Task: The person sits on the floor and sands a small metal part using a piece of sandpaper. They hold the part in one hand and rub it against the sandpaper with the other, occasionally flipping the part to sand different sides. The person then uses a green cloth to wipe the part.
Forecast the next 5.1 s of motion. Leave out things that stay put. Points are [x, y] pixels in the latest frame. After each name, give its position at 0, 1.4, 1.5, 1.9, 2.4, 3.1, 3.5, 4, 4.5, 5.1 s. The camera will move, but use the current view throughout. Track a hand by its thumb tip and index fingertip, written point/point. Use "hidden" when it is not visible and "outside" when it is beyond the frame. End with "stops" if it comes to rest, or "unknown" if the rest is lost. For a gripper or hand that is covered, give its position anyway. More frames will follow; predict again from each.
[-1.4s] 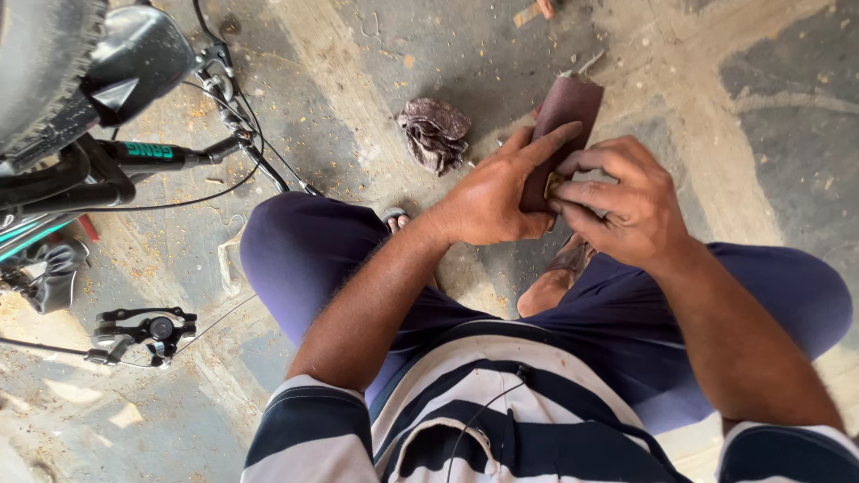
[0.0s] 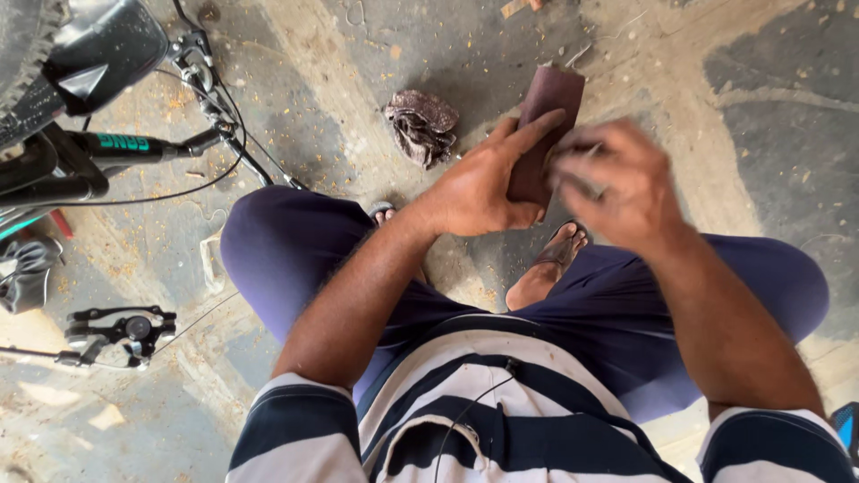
small metal brake pad: [552, 164] [554, 157] [535, 185] [547, 181] [628, 134] [549, 175] [544, 171] [533, 186] [548, 163] [547, 160]
right hand: [556, 180]/[557, 165] [553, 178]/[553, 159] [548, 197]/[546, 180] [561, 203]/[559, 184] [653, 151]/[647, 105] [558, 191]/[559, 169] [553, 184]/[555, 173] [542, 199]/[542, 184] [556, 175]/[556, 165] [556, 192]/[552, 178]

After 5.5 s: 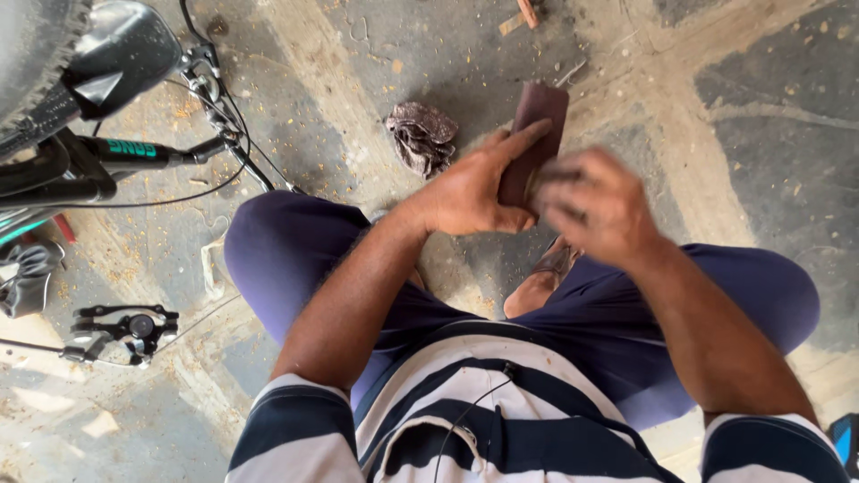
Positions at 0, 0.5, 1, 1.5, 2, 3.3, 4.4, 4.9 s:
small metal brake pad: [533, 186] [543, 170] [532, 188] [555, 189] [633, 152] [551, 177] [551, 175] [537, 197]
right hand: [549, 205]/[546, 192] [552, 188]/[551, 172] [543, 207]/[544, 195] [559, 203]/[565, 183] [670, 153]/[639, 129] [556, 194]/[556, 175] [551, 193]/[553, 171] [547, 211]/[548, 191]

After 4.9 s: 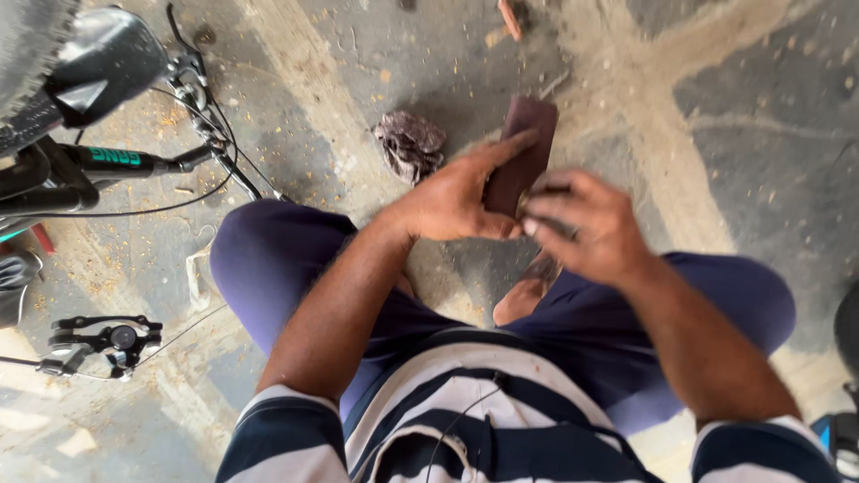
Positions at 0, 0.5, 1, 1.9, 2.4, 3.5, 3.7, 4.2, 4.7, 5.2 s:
small metal brake pad: [523, 205] [534, 190] [540, 204] [611, 166] [576, 169] [525, 195] [529, 185] [512, 203] [516, 197] [522, 188]
left hand: [513, 239]/[533, 128] [515, 233]/[531, 124] [515, 232]/[530, 124] [516, 236]/[536, 128] [520, 237]/[537, 128] [523, 242]/[540, 138] [521, 247]/[542, 140] stops
right hand: [533, 219]/[534, 199] [540, 207]/[539, 188] [537, 217]/[552, 186] [644, 166]/[617, 139] [597, 175]/[586, 149] [532, 210]/[533, 192] [531, 202]/[531, 185] [526, 217]/[523, 197] [526, 214]/[527, 188] [527, 209]/[529, 187]

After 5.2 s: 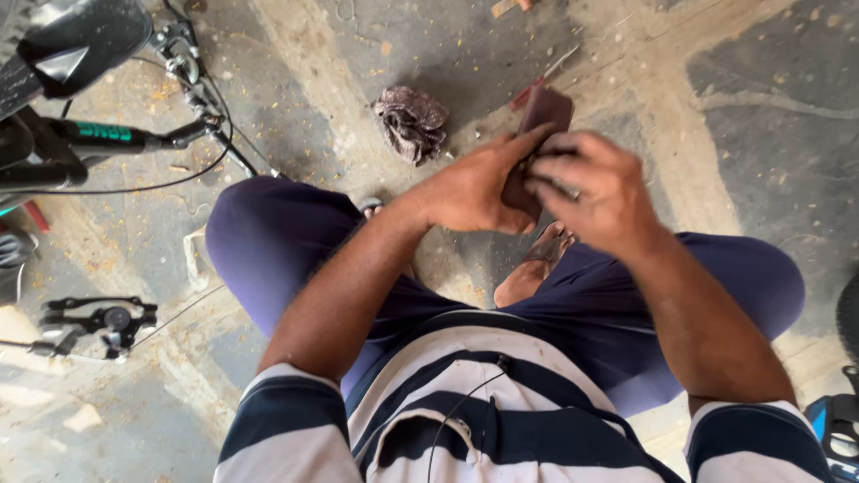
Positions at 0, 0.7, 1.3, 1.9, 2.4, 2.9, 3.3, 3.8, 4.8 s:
maroon folded sandpaper: [537, 148] [538, 145] [531, 141] [526, 137] [525, 135] [526, 136] [525, 140] [530, 138] [540, 131]
small metal brake pad: [528, 166] [530, 176] [536, 170] [539, 168] [539, 174] [540, 183] [650, 147] [598, 152] [562, 149]
left hand: [521, 231]/[546, 122] [521, 233]/[549, 113] [519, 223]/[540, 102] [519, 219]/[537, 95] [517, 219]/[533, 91] [517, 217]/[535, 94] [518, 218]/[536, 94] [520, 219]/[540, 94] [525, 218]/[551, 93]
right hand: [532, 188]/[535, 165] [541, 201]/[535, 182] [542, 189]/[542, 170] [543, 188]/[544, 168] [544, 194]/[545, 170] [544, 199]/[553, 172] [692, 141]/[641, 142] [628, 148]/[599, 133] [575, 144]/[576, 136]

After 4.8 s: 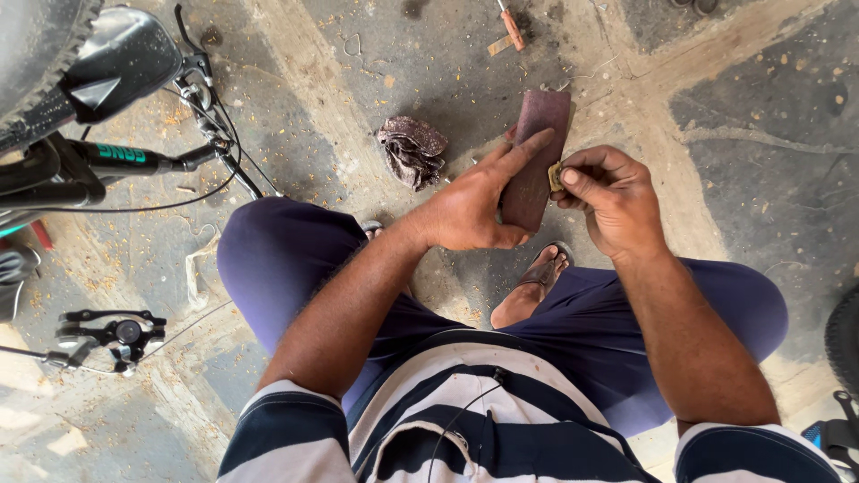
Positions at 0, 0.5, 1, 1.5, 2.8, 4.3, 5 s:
small metal brake pad: [556, 177] [566, 163] [565, 159] [566, 159] [548, 185] [552, 182] [557, 180]
left hand: [522, 240]/[545, 126] [527, 235]/[556, 139] [527, 235]/[555, 137] [527, 239]/[553, 141] [524, 235]/[554, 135] [519, 220]/[541, 123] [526, 231]/[552, 131]
right hand: [568, 173]/[569, 165] [577, 164]/[585, 159] [575, 164]/[583, 163] [577, 164]/[586, 162] [561, 181]/[567, 177] [563, 187]/[575, 181] [569, 190]/[574, 184]

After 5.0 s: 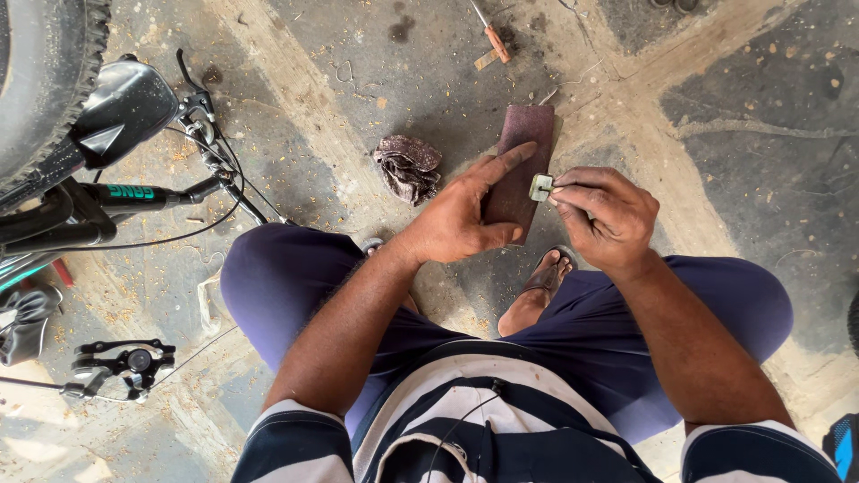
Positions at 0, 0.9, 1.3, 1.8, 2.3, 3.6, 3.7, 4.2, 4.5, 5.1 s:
small metal brake pad: [541, 188] [538, 195] [547, 176] [549, 171] [537, 187] [529, 203] [546, 180] [536, 192] [566, 186] [559, 192]
right hand: [555, 196]/[558, 190] [556, 196]/[559, 187] [559, 184]/[567, 174] [560, 182]/[567, 173] [548, 193]/[551, 186] [549, 199]/[550, 190] [558, 187]/[563, 176] [548, 197]/[549, 189] [585, 187]/[587, 183] [573, 198]/[568, 201]

